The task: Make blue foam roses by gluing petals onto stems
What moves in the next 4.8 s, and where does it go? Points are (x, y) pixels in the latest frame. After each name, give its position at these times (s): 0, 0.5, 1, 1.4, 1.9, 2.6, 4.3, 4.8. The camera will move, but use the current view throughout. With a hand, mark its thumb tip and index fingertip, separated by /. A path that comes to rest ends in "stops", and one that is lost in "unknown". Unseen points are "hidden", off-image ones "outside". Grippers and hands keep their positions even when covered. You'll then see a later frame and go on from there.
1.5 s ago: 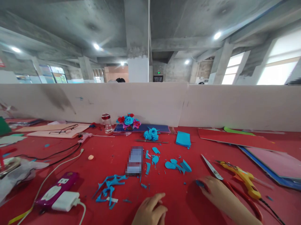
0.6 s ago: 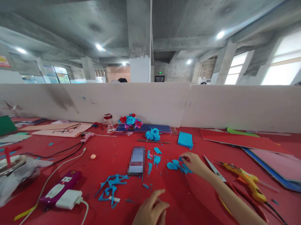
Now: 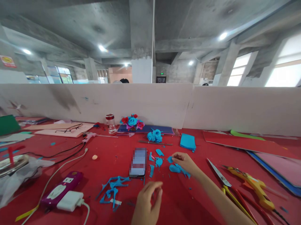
small blue foam petal: (170, 160) (172, 168) (170, 158) (167, 158) stops
large blue foam petal: hidden hidden hidden (184, 168) (181, 166) (182, 171) (180, 172) (180, 172)
left hand: (161, 189)/(163, 188) (165, 170)/(167, 176) (123, 201)/(134, 188) (164, 198)/(177, 188) (170, 177)/(176, 171) (171, 178)/(173, 175) (174, 166)/(176, 169) (172, 173)/(177, 173)
right hand: (172, 158)/(172, 160) (173, 166)/(173, 168) (174, 157)/(173, 158) (180, 163)/(176, 161) (185, 167)/(182, 159) (183, 174)/(179, 166) (179, 166)/(177, 167) unknown

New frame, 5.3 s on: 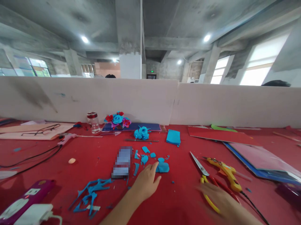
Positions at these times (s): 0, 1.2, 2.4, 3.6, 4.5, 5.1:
bundle of thin stems: (142, 141) (142, 141) (145, 141) (163, 152) (160, 144) (165, 146)
single thin stem: hidden hidden hidden hidden (139, 153) (155, 154)
large blue foam petal: (164, 167) (170, 171) hidden (175, 168) stops
left hand: (160, 177)/(160, 163) (160, 178)/(164, 178) (160, 176)/(164, 175) (144, 149)/(146, 152) (130, 145)/(132, 148) (147, 150)/(150, 151)

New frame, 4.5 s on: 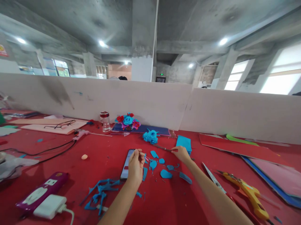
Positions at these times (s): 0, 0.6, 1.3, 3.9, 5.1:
bundle of thin stems: (168, 150) (176, 154) stops
single thin stem: (147, 157) (164, 160) (165, 167) (160, 163) (161, 160)
left hand: (139, 148)/(140, 151) (157, 155)/(159, 157) (159, 159)/(156, 159) (156, 157)/(155, 160) (160, 161)/(160, 163)
right hand: (170, 149)/(170, 150) (171, 171)/(170, 176) (169, 171)/(168, 176) unknown

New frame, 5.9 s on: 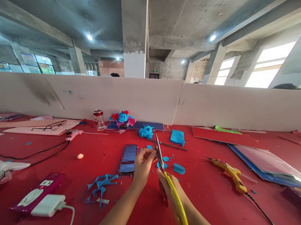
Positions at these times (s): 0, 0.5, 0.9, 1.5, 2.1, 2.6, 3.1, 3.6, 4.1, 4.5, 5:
yellow and red handled scissors: (164, 172) (164, 169) (191, 169) (201, 172) stops
yellow hot glue gun: (230, 171) (230, 171) (230, 171) (230, 171) (230, 171) (230, 171) (230, 171) (230, 171) (229, 170) (213, 165) (187, 156)
single thin stem: (157, 152) (156, 149) (156, 149) (157, 148) (166, 148) (166, 161) (165, 159) (163, 161) (163, 158) (162, 155) (160, 148)
left hand: (156, 151)/(156, 153) (156, 150)/(155, 152) (152, 149)/(152, 155) (160, 158)/(160, 156) (163, 158)/(166, 159) (166, 163)/(166, 167) (160, 166)/(169, 162) (155, 164)/(160, 166) (156, 163)/(159, 167) (161, 159)/(161, 163) (160, 155)/(160, 157)
right hand: (156, 169)/(162, 184) (156, 168)/(162, 180) (181, 167)/(187, 181) (203, 178)/(207, 185) (169, 156)/(167, 153) (170, 156)/(168, 157) (167, 163)/(163, 163) (167, 163)/(163, 163) (231, 181)/(237, 188) unknown

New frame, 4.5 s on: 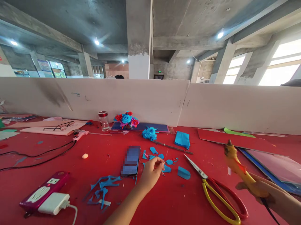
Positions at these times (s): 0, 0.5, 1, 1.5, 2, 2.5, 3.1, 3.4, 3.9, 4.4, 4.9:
yellow hot glue gun: (222, 171) (191, 160) (184, 168) (184, 175) (188, 164) (198, 161) (196, 162) stops
single thin stem: (166, 158) (163, 151) (166, 157) (166, 159) (163, 152) (163, 153) (164, 153) (164, 153) (164, 153) (165, 155) (165, 157)
left hand: (164, 162)/(164, 166) (162, 158)/(163, 160) (161, 158)/(165, 160) (160, 158)/(163, 159) (154, 153)/(157, 155) (154, 154)/(157, 156) (155, 155)/(158, 156) (155, 156)/(158, 156) (154, 155)/(158, 157) (156, 156)/(159, 157) (157, 157)/(161, 158)

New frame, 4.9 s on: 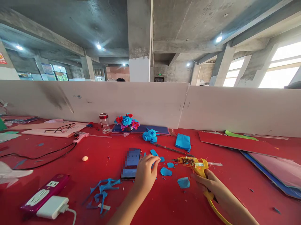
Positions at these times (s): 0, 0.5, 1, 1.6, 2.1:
yellow hot glue gun: (198, 166) (197, 167) (205, 165) (241, 176) (247, 180)
single thin stem: (166, 159) (165, 160) (163, 157) (159, 155) (164, 156)
left hand: (158, 160)/(162, 161) (158, 161)/(162, 162) (155, 158)/(159, 159) (151, 156)/(154, 157) (162, 160)/(162, 164)
right hand: (192, 174)/(203, 182) (193, 174)/(203, 182) (199, 166)/(202, 174) (236, 177)/(243, 184) unknown

